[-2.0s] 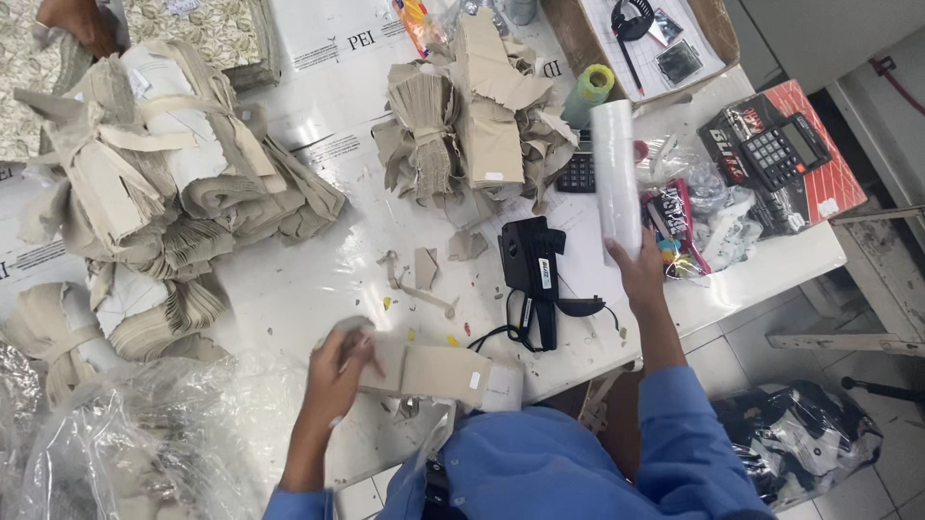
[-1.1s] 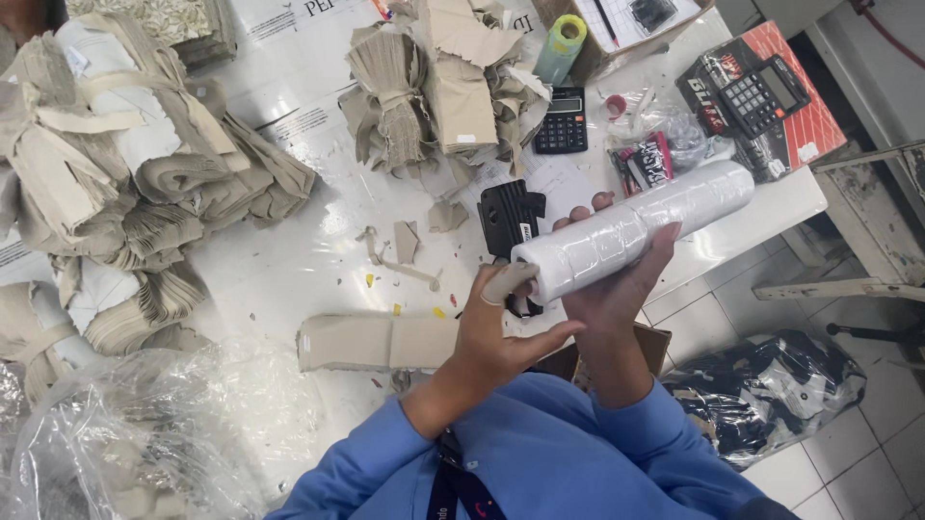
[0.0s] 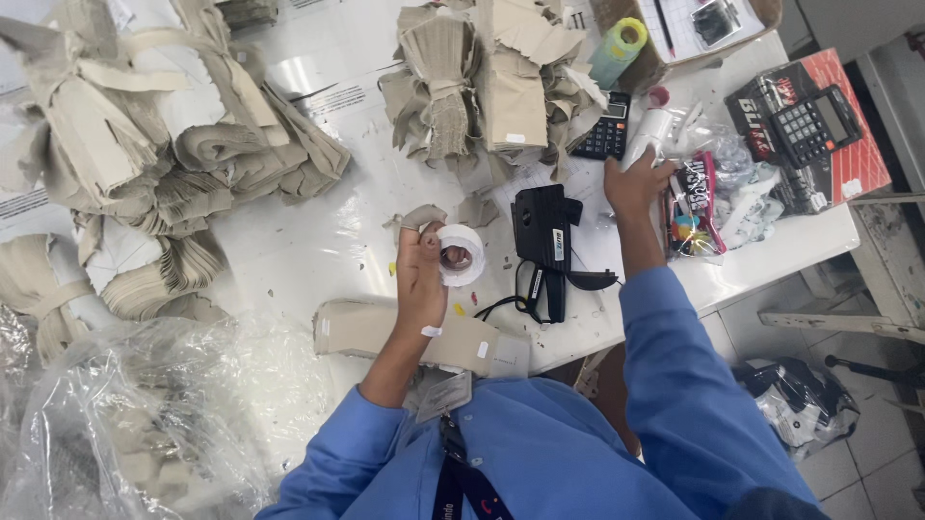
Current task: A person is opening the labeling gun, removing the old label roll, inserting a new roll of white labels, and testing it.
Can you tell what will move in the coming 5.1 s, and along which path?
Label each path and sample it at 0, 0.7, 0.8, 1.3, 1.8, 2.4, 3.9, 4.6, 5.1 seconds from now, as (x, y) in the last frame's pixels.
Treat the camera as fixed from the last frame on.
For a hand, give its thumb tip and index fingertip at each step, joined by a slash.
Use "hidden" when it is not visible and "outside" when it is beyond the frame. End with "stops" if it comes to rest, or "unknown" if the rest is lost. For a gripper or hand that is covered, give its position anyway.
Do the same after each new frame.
plastic-wrapped sleeve of label rolls: (645, 152) (642, 174) stops
roll of white labels: (457, 256) (484, 332) (486, 348) (486, 375) (463, 357) (437, 384) (554, 239) (534, 329) (587, 337)
black labeling gun: (546, 241) (546, 241) (546, 241) (546, 241) (546, 241) (546, 241) (536, 235) (476, 253) (451, 288)
left hand: (422, 240)/(440, 220) (455, 327)/(489, 271) (453, 337)/(496, 275) (465, 375)/(497, 299) (483, 399)/(450, 287) (508, 416)/(367, 376) (512, 244)/(493, 202) (457, 306)/(421, 271) (424, 347)/(412, 282)
right hand: (605, 173)/(653, 147) (500, 402)/(510, 327) (497, 393)/(500, 340) (477, 416)/(487, 372) (485, 394)/(491, 377) (492, 401)/(491, 388) (557, 244)/(552, 252) (547, 335)/(538, 310) (606, 394)/(585, 328)

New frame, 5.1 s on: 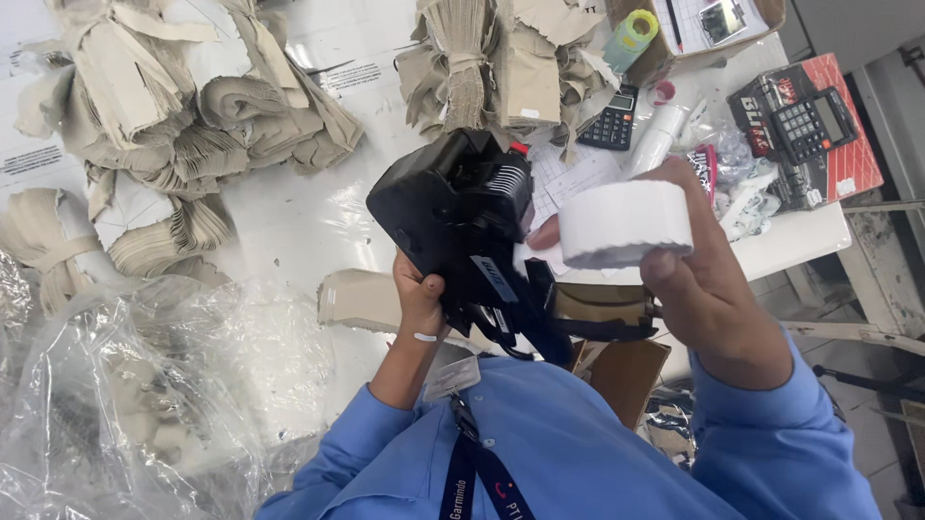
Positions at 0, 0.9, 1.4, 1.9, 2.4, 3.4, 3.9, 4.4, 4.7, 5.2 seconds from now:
roll of white labels: (624, 224) (538, 267) hidden hidden hidden (472, 291) (448, 275) (483, 282) hidden hidden
black labeling gun: (470, 238) (448, 255) (490, 257) (483, 279) (468, 274) (438, 280) (406, 277) (436, 271) (544, 236) (567, 239)
left hand: (444, 289)/(431, 234) (423, 305)/(417, 249) (459, 303)/(421, 239) (473, 344)/(468, 336) (460, 339)/(455, 324) (399, 248)/(423, 242) (347, 276)/(368, 254) (388, 273)/(397, 252) (343, 248)/(352, 245) (416, 390)/(412, 372)
right hand: (647, 259)/(617, 229) (543, 308)/(548, 280) (516, 327)/(518, 276) (495, 326)/(493, 305) (480, 326)/(479, 301) (489, 304)/(470, 283) (469, 294)/(465, 261) (533, 278)/(479, 256) (615, 266)/(563, 227) (613, 261)/(547, 222)

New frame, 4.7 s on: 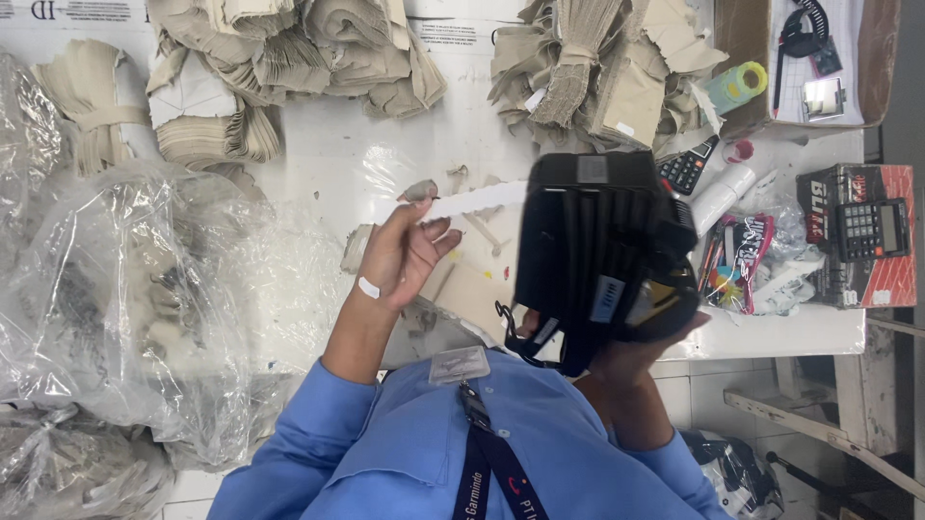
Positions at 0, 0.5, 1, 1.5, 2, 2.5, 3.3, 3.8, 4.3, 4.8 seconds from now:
black labeling gun: (604, 257) (628, 269) (626, 268) (620, 276) (619, 273) (647, 261) (648, 258) (510, 334) (507, 351) (521, 363)
small clump of white sticker labels: hidden hidden hidden hidden hidden hidden hidden (406, 278) (419, 305) (416, 304)
left hand: (424, 209)/(431, 208) (517, 384)/(506, 362) (537, 329)/(523, 333) (555, 299)/(548, 277) (539, 294)/(531, 260) (544, 367)/(521, 258) (464, 254)/(491, 230) (397, 181)/(495, 176) (398, 210)/(504, 205) (387, 210)/(475, 244)
right hand: (681, 311)/(632, 256) (679, 306)/(618, 246) (633, 262)/(590, 228) (632, 267)/(578, 239) (667, 306)/(568, 273) (686, 331)/(558, 315) (651, 347)/(549, 328) (539, 371)/(534, 345) (527, 388)/(529, 359) (538, 357)/(537, 356)

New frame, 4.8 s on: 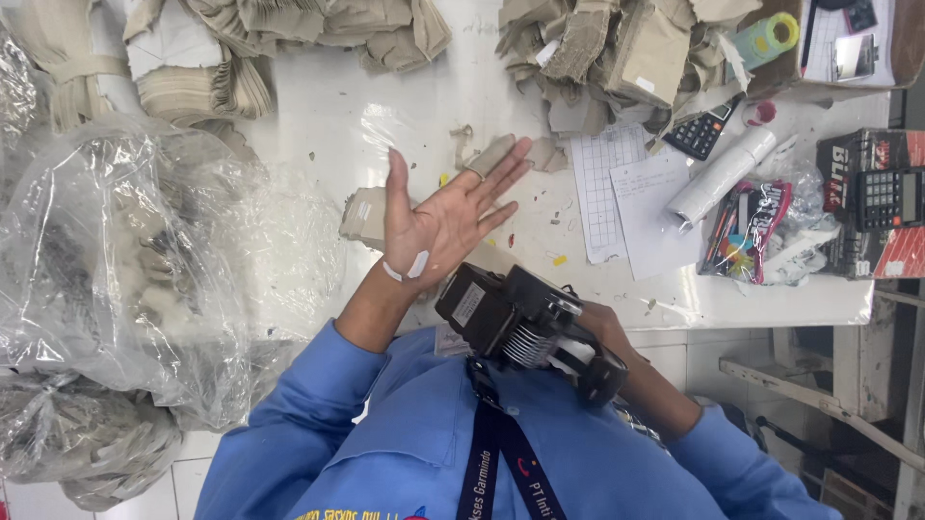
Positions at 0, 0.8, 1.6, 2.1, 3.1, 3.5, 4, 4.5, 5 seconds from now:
black labeling gun: (526, 328) (530, 329) (527, 319) (536, 332) (534, 328) (526, 347) (551, 251) (574, 184) (584, 197)
small clump of white sticker labels: (418, 264) (420, 268) (434, 273) (439, 272) hidden hidden hidden (470, 265) (493, 307)
left hand: (385, 159)/(482, 199) (385, 148)/(500, 173) (397, 163)/(522, 149) (387, 148)/(519, 133) (501, 305)/(490, 310) (481, 337)/(477, 343) (495, 213)/(498, 202) (472, 169)/(503, 213) (489, 202)/(562, 229)
right hand: (545, 322)/(543, 321) (554, 344)/(554, 326) (556, 336)/(553, 318) (555, 332)/(555, 312) (573, 359)/(565, 324) (563, 367)/(554, 340) (569, 313)/(586, 299) (559, 238)/(610, 221) (490, 299)/(489, 293)

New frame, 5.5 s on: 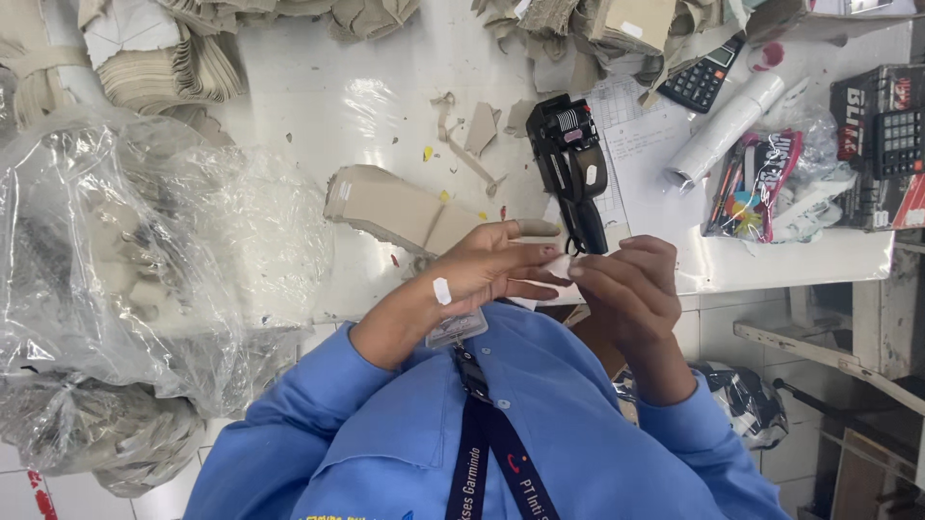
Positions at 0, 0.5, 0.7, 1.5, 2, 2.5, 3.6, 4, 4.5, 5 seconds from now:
black labeling gun: (571, 162) (571, 162) (571, 162) (571, 162) (565, 160) (568, 294) (543, 293) (558, 306) (554, 299) (560, 310)
long tied stack of beige fabric pieces: (425, 224) (425, 224) (425, 224) (445, 237) (441, 236) (411, 222) (411, 212) (410, 218) stops
left hand: (544, 258)/(558, 237) (560, 280)/(529, 210) (567, 296)/(543, 226) (487, 257)/(486, 261) (511, 287)/(520, 251) (481, 257)/(468, 256) (485, 251)/(476, 255) stops
right hand: (573, 278)/(573, 284) (561, 262)/(573, 263) (571, 266)/(582, 277) (651, 369)/(668, 385) (557, 219)/(580, 204) (569, 338)/(581, 324) (571, 349)/(576, 326) (591, 357)/(595, 333) (573, 347)/(578, 331) (595, 363)/(595, 333)

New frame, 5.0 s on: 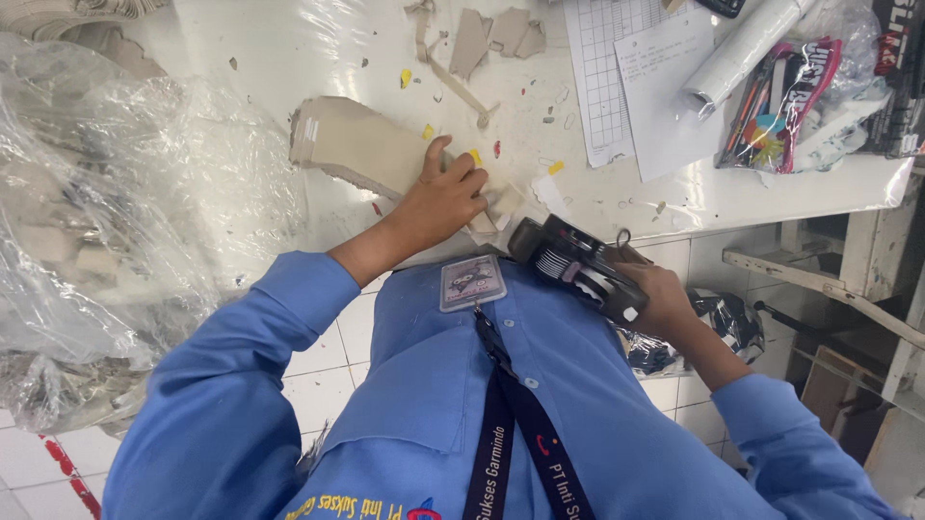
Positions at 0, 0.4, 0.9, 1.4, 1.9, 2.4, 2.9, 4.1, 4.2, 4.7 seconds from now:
black labeling gun: (575, 266) (587, 264) (567, 253) (605, 266) (597, 254) (591, 264) (603, 246) (673, 255) (731, 297) (688, 207)
long tied stack of beige fabric pieces: (393, 162) (401, 162) (396, 160) (399, 156) (403, 159) (405, 157) (404, 162) (440, 164) stops
left hand: (486, 198)/(474, 205) (489, 202)/(478, 205) (485, 199)/(477, 206) (491, 203)/(478, 211) (498, 212)/(478, 220) (495, 197)/(480, 213) (508, 205)/(488, 215) (555, 254)/(609, 188) (642, 341)/(715, 221) (604, 273)/(595, 178)
right hand: (608, 317)/(608, 284) (601, 314)/(602, 281) (599, 309)/(596, 273) (611, 311)/(619, 295) (592, 293)/(601, 276) (623, 325)/(618, 284) (622, 304)/(625, 267) (695, 338)/(673, 288) (755, 354)/(691, 267) (678, 249)/(656, 233)

